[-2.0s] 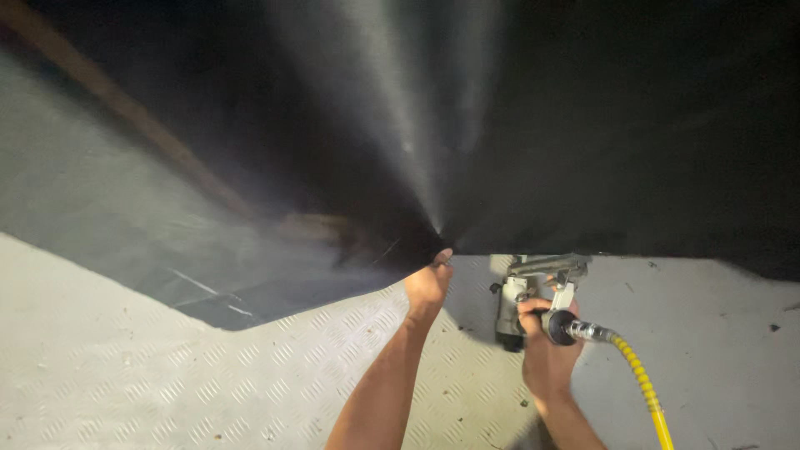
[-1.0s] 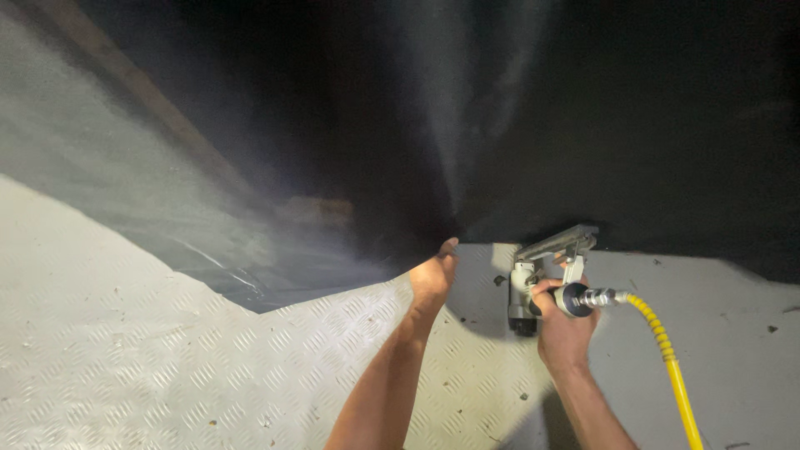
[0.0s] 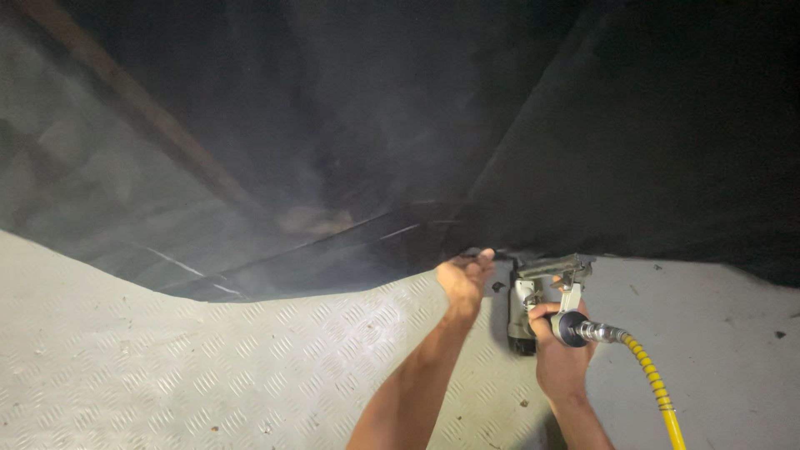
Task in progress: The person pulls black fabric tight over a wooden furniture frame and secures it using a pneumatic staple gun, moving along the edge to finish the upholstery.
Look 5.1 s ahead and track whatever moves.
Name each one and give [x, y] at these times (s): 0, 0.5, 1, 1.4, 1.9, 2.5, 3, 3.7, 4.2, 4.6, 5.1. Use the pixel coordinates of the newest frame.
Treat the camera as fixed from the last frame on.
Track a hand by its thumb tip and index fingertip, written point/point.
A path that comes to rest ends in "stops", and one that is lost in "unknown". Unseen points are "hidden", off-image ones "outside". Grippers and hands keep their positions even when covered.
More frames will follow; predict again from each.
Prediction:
pneumatic staple gun with yellow hose: [545, 301] [545, 290] [542, 288] [542, 284] [542, 282] [569, 292] [574, 289] [598, 290] [597, 292] [600, 290] [608, 308]
black fabric sheet: [412, 138] [411, 133] [401, 141] [402, 142] [402, 145] [423, 140] [435, 144] [451, 142] [451, 145] [453, 144] [459, 135]
left hand: [486, 251]/[478, 249] [483, 253]/[467, 238] [474, 246]/[471, 247] [480, 251]/[473, 244] [481, 251]/[474, 247] [479, 250]/[466, 238] [483, 251]/[467, 240] [480, 253]/[458, 241] [481, 247]/[461, 236] [473, 244]/[459, 235] [480, 248]/[476, 253]
right hand: [532, 313]/[537, 310] [533, 304]/[538, 295] [535, 303]/[547, 273] [534, 297]/[537, 270] [535, 294]/[539, 272] [558, 310]/[562, 282] [561, 299]/[563, 281] [585, 307]/[590, 281] [587, 310]/[590, 286] [591, 306]/[597, 285] [597, 342]/[608, 314]

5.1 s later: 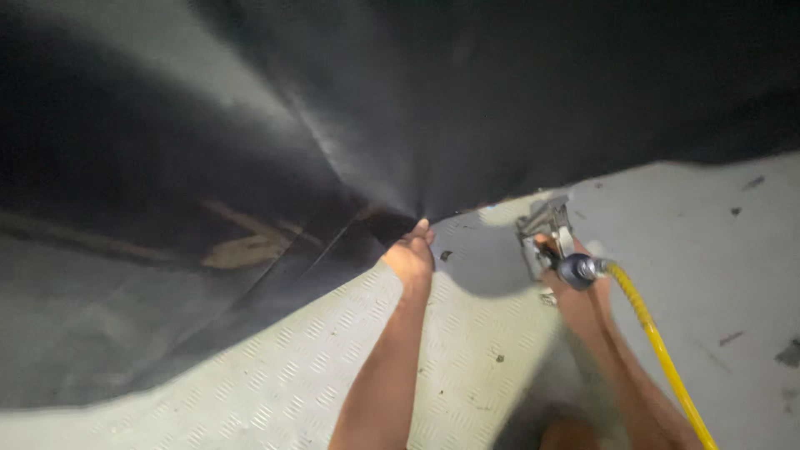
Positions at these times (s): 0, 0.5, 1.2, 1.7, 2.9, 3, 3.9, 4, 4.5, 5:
pneumatic staple gun with yellow hose: [550, 244] [643, 291] [556, 268] [486, 239] [483, 233] [482, 234] [487, 238] [487, 239] [488, 237] [493, 267]
black fabric sheet: [362, 125] [365, 116] [340, 128] [323, 177] [322, 200] [322, 199] [322, 191] [321, 192] [324, 194] [312, 183]
left hand: [422, 225]/[421, 231] [384, 211]/[395, 216] [394, 227]/[401, 245] [398, 230]/[416, 243] [378, 259]/[407, 240] [381, 262]/[409, 242] [382, 244]/[408, 232] [384, 243]/[413, 233] [387, 248]/[414, 235] [386, 229]/[391, 235]
right hand: [549, 279]/[553, 249] [629, 321]/[633, 286] [546, 297]/[547, 260] [482, 261]/[478, 232] [482, 257]/[474, 233] [480, 256]/[474, 232] [480, 260]/[478, 234] [481, 260]/[480, 236] [483, 257]/[480, 235] [489, 291]/[485, 260]

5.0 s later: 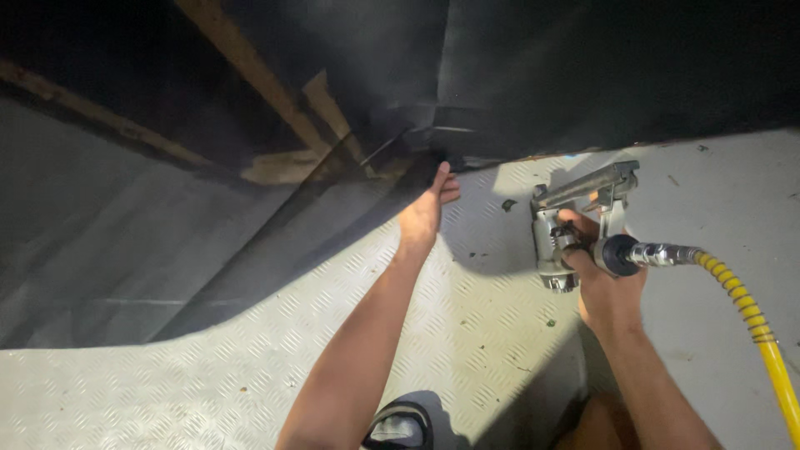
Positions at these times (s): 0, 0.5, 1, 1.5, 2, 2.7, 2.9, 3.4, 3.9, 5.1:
pneumatic staple gun with yellow hose: [578, 229] [571, 232] [569, 235] [507, 213] [501, 207] [498, 201] [497, 204] [499, 200] [480, 210] [453, 203]
black fabric sheet: [369, 100] [358, 86] [344, 63] [357, 60] [346, 65] [347, 66] [350, 70] [347, 71] [324, 74] [291, 98]
left hand: [446, 167]/[449, 174] [425, 178]/[421, 174] [404, 181]/[392, 170] [405, 173]/[398, 192] [409, 172]/[382, 178] [411, 174]/[388, 181] [411, 174]/[384, 180] [410, 173]/[383, 178] [408, 174]/[381, 177] [418, 176]/[382, 181]
right hand: [566, 254]/[569, 219] [560, 257]/[563, 225] [562, 263]/[557, 246] [499, 234]/[498, 202] [493, 228]/[491, 197] [486, 222]/[481, 197] [487, 223]/[483, 208] [486, 219]/[487, 193] [473, 229]/[475, 200] [443, 221]/[441, 199]

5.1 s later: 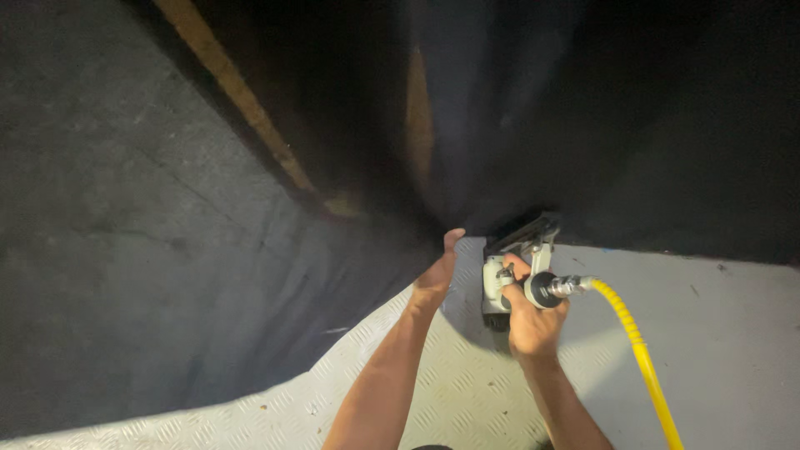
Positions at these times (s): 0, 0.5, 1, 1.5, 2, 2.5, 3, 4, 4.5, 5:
pneumatic staple gun with yellow hose: [516, 270] [521, 287] [538, 333] [525, 331] [527, 329] [528, 327] [535, 294] [499, 290] stops
black fabric sheet: [369, 144] [362, 152] [413, 140] [448, 128] [466, 125] [472, 116] [406, 114] [381, 132] stops
left hand: [464, 236]/[428, 232] [443, 245]/[426, 223] [460, 243]/[462, 244] [443, 213]/[445, 215] [447, 227]/[440, 236] [447, 239]/[440, 256] [441, 239]/[440, 245] [433, 242]/[432, 266] [437, 244]/[442, 270] [436, 243]/[438, 270]
right hand: [504, 284]/[506, 264] [511, 304]/[509, 280] [524, 357]/[536, 331] [521, 351]/[528, 319] [519, 360]/[542, 314] [515, 360]/[541, 319] [529, 314]/[544, 288] [504, 306]/[512, 271] [508, 306]/[518, 268] [509, 306]/[519, 269]

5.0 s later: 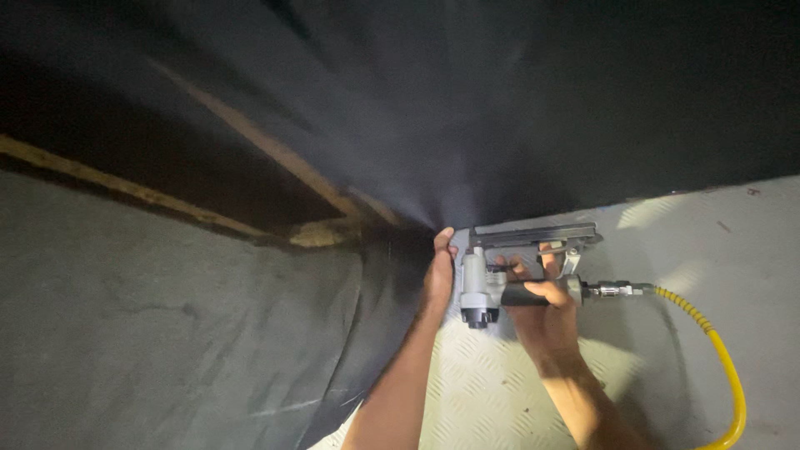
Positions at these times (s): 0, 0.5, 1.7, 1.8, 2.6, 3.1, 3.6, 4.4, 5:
black fabric sheet: [362, 138] [371, 135] [372, 146] [369, 147] [360, 139] [354, 138] [352, 119] [368, 102] [387, 99]
left hand: [447, 232]/[456, 259] [442, 229]/[455, 239] [457, 227]/[460, 244] [456, 227]/[458, 245] [401, 238]/[404, 240] [371, 249]/[365, 248] [324, 264]/[308, 252] [305, 253]/[306, 255] [316, 239]/[309, 253]

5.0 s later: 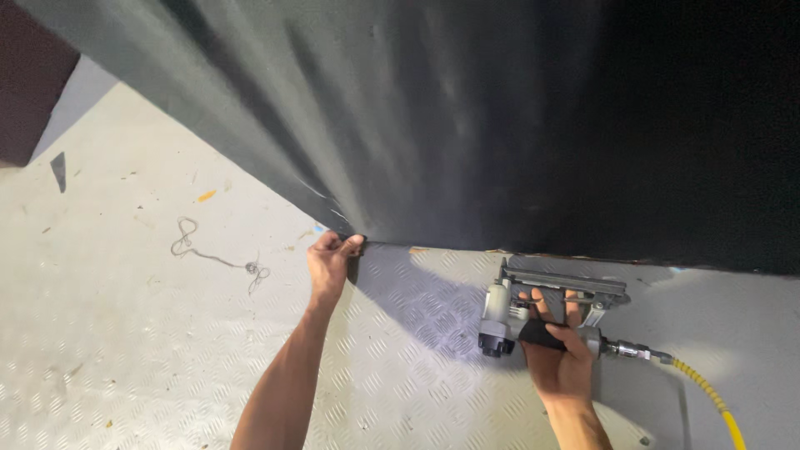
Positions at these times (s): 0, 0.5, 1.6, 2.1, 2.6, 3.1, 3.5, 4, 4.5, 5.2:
black fabric sheet: [450, 125] [448, 129] [449, 126] [450, 129] [467, 142] [443, 162] [443, 144] [442, 142] [446, 145] [450, 143]
left hand: [359, 238]/[351, 249] [360, 234]/[352, 236] [361, 247]/[351, 249] [364, 239]/[352, 250] [347, 231]/[355, 241] [355, 236]/[349, 247] [351, 248]/[344, 254] [351, 249]/[343, 250] [372, 261]/[370, 253] [420, 254]/[424, 257]

